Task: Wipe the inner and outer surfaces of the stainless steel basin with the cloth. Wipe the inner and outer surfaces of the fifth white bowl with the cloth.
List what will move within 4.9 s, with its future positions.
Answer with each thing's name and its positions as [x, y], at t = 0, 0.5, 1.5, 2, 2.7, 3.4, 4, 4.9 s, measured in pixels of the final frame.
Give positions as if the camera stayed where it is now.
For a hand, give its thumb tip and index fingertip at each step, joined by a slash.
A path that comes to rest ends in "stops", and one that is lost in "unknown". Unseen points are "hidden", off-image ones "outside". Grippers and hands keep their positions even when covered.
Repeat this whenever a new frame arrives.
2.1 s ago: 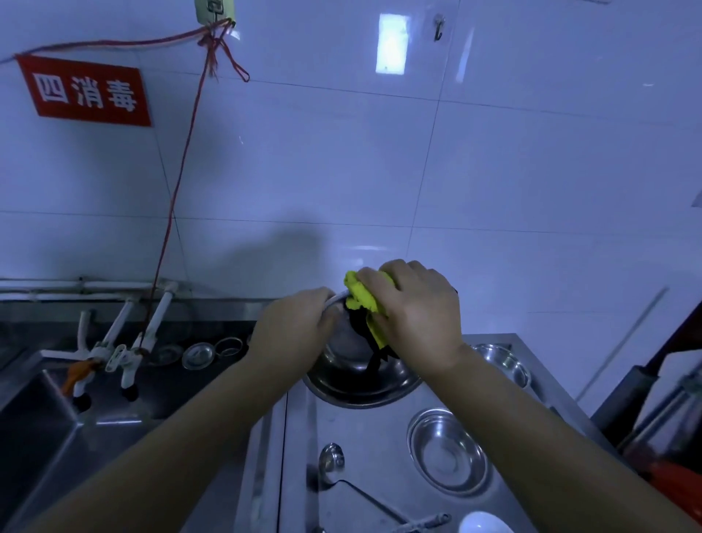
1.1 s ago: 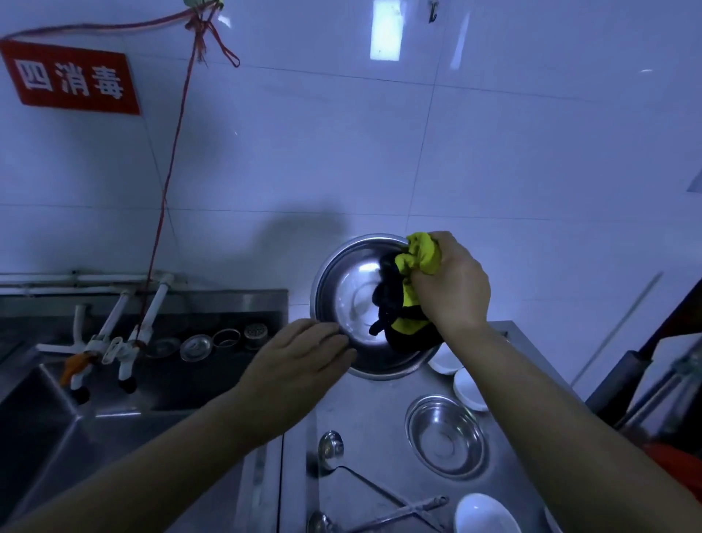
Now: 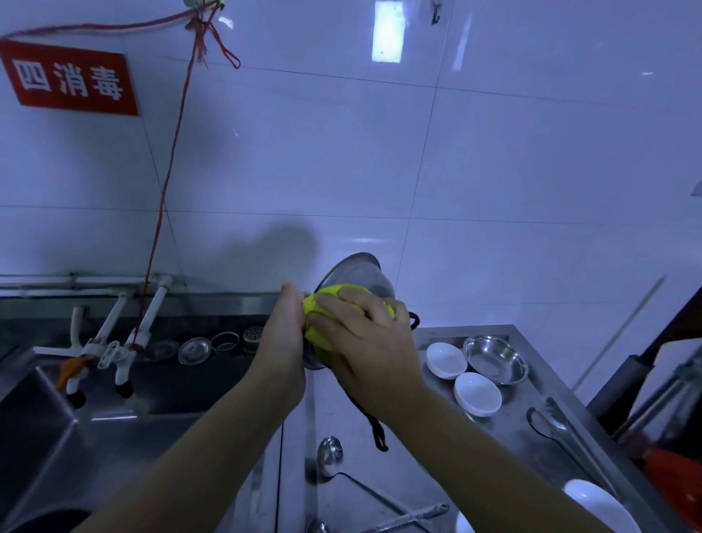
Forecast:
stainless steel basin: [349, 291] [326, 299] [341, 312] [333, 326] [343, 298] [346, 321] [344, 387] [329, 364]
yellow-green and black cloth: [338, 312] [394, 333] [388, 301] [350, 290] [364, 332] [398, 330] [365, 337] [435, 409]
left hand: [296, 279]/[326, 314] [269, 282]/[296, 282] [292, 292]/[317, 293] [298, 299]/[325, 296] [297, 291]/[334, 291] [298, 308]/[328, 307] [327, 344]/[339, 355] [332, 378]/[338, 375]
right hand: [326, 335]/[309, 314] [401, 298]/[385, 271] [387, 284]/[371, 264] [338, 301]/[338, 267] [353, 348]/[338, 333] [406, 339]/[395, 319] [371, 334]/[360, 330] [435, 379]/[429, 364]

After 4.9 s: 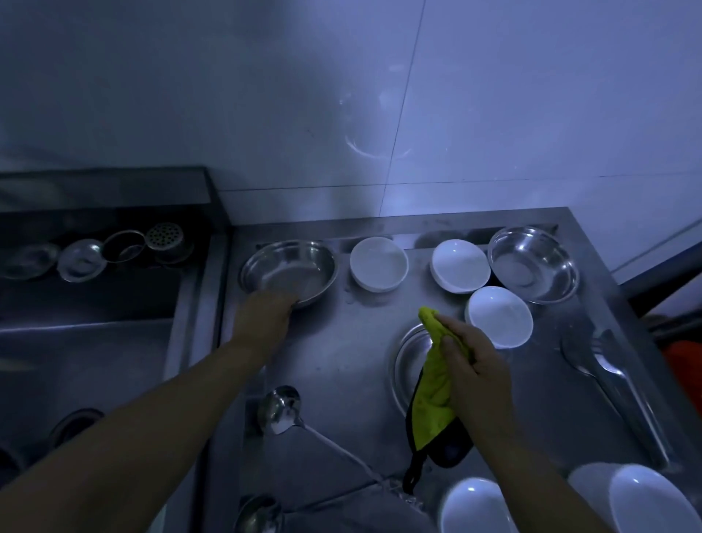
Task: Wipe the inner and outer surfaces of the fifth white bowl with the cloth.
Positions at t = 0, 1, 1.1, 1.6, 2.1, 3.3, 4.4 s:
stainless steel basin: [288, 274] [297, 290] stops
yellow-green and black cloth: [435, 396] [467, 384] [467, 385] [473, 424] outside hidden hidden
small white bowl: [378, 264] [372, 264] [372, 264] [371, 336] [322, 395] [260, 346] [252, 353]
left hand: [282, 308]/[293, 300] [382, 283]/[378, 288] [383, 290]/[380, 290] [359, 374]/[361, 350] outside/[268, 521] unknown
right hand: [442, 337]/[436, 317] [479, 334]/[473, 313] [481, 338]/[475, 315] [477, 359]/[476, 337] [346, 523]/[344, 493] unknown

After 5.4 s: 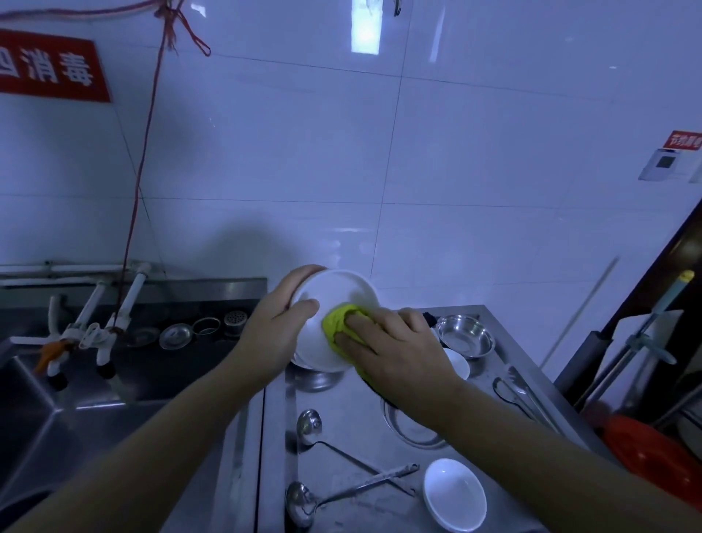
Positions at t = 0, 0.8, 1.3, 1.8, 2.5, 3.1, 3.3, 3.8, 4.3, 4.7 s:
yellow-green and black cloth: [344, 327] [362, 390] [389, 375] [382, 349] [408, 359] [399, 346] [379, 362] [349, 301] [339, 294] [361, 372]
small white bowl: [333, 316] [336, 325] [354, 323] [350, 326] [348, 310] [344, 310] [340, 304] [329, 281] [332, 292] [339, 311]
left hand: [314, 300]/[332, 272] [325, 285]/[339, 279] [329, 368]/[345, 343] [348, 333]/[354, 326] [320, 322]/[339, 300] [316, 315]/[334, 296] [320, 313]/[336, 295] [322, 293]/[335, 281] [329, 302]/[345, 296] [309, 319]/[321, 303]
right hand: [361, 348]/[341, 334] [358, 365]/[335, 356] [380, 359]/[368, 355] [381, 318]/[366, 277] [406, 302]/[397, 273] [404, 310]/[377, 293] [381, 310]/[359, 289] [358, 312]/[341, 285] [332, 308]/[320, 292] [389, 308]/[375, 281]

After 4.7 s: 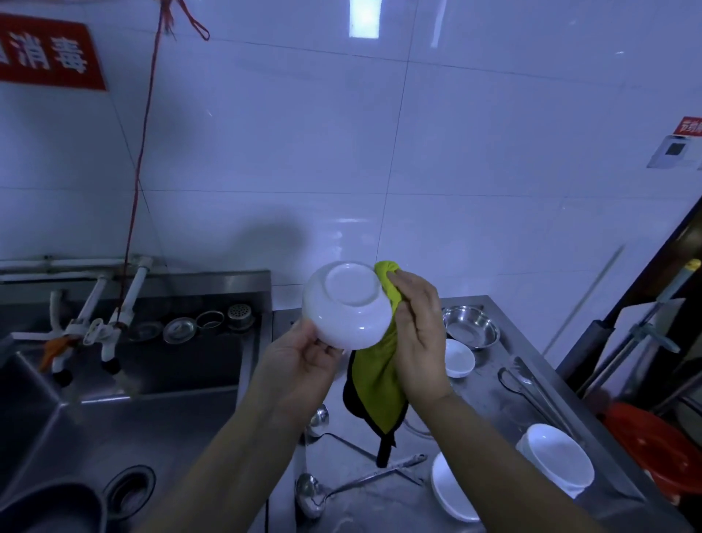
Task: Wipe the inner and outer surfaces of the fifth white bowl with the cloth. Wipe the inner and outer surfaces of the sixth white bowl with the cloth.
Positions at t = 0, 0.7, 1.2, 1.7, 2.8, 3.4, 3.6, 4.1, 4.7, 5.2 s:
yellow-green and black cloth: [376, 368] [417, 426] [555, 525] [611, 529] [554, 370] [574, 355] [585, 352] [601, 348] [595, 340] [580, 322]
small white bowl: [347, 304] [384, 388] [451, 448] [459, 474] [480, 472] stops
small white bowl: [457, 358] [457, 358] [457, 358] [457, 358] [461, 349] [507, 352] [525, 348] [564, 319] [583, 293] [592, 280]
left hand: [321, 314]/[333, 297] [360, 384]/[381, 376] [448, 459]/[446, 472] outside/[475, 529] [454, 360]/[449, 372] [505, 371]/[488, 363] [523, 374]/[504, 357] [553, 330]/[541, 324] [558, 292]/[553, 288] [569, 272]/[565, 270]
right hand: [404, 302]/[390, 275] [415, 358]/[391, 342] [564, 457]/[547, 432] [597, 460]/[585, 442] [554, 334]/[544, 320] [562, 320]/[554, 308] [569, 318]/[561, 307] [571, 320]/[573, 314] [579, 335]/[568, 317] [568, 309]/[559, 308]

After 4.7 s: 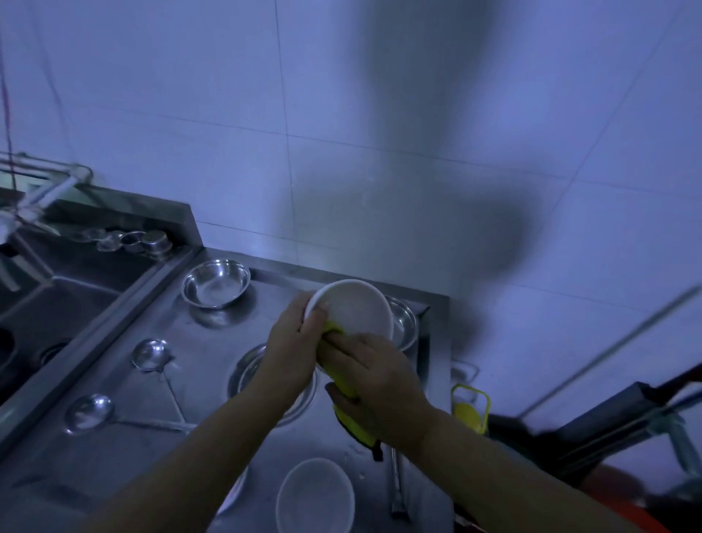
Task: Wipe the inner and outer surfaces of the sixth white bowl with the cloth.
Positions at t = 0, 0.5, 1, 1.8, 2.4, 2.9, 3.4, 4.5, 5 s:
yellow-green and black cloth: [347, 390] [336, 357] [315, 370] [315, 341] [403, 400] [389, 367] [399, 370] [438, 362] [416, 369]
small white bowl: [351, 315] [347, 297] [331, 291] [322, 316] [363, 325] [369, 317] [360, 345] [400, 321] [366, 288]
left hand: [319, 301]/[331, 295] [324, 275]/[338, 272] [310, 309]/[316, 281] [298, 312]/[317, 290] [349, 301]/[354, 279] [336, 291]/[359, 279] [346, 325]/[347, 294] [386, 334]/[403, 306] [342, 304]/[359, 277]
right hand: [329, 375]/[317, 342] [322, 332]/[320, 326] [310, 321]/[312, 308] [317, 349]/[306, 345] [379, 359]/[363, 341] [343, 369]/[326, 357] [386, 356]/[386, 365] [419, 252]/[401, 247] [399, 290]/[390, 261]

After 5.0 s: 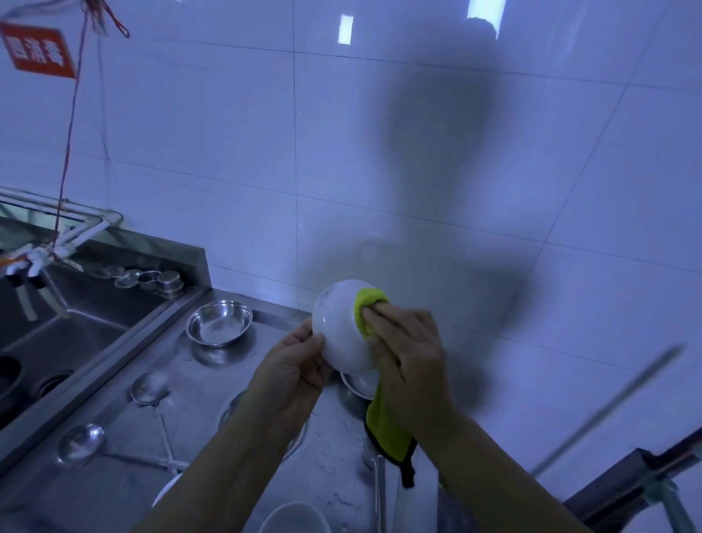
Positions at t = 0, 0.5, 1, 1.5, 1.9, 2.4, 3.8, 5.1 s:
yellow-green and black cloth: [384, 396] [387, 411] [341, 318] [338, 324] [377, 383] [399, 377] [399, 340] [404, 338]
small white bowl: [347, 325] [338, 331] [328, 339] [344, 317] [351, 318] [345, 320] [364, 344] [367, 350]
left hand: [325, 337]/[342, 316] [317, 338]/[331, 319] [319, 336]/[331, 324] [325, 329]/[341, 315] [327, 331]/[351, 314] [314, 330]/[328, 308] [344, 349]/[365, 334] [365, 339]/[380, 333]
right hand: [372, 327]/[367, 303] [369, 328]/[365, 315] [342, 346]/[331, 315] [336, 353]/[328, 327] [398, 341]/[386, 313] [408, 315]/[418, 294] [392, 303]/[385, 267] [396, 329]/[387, 279]

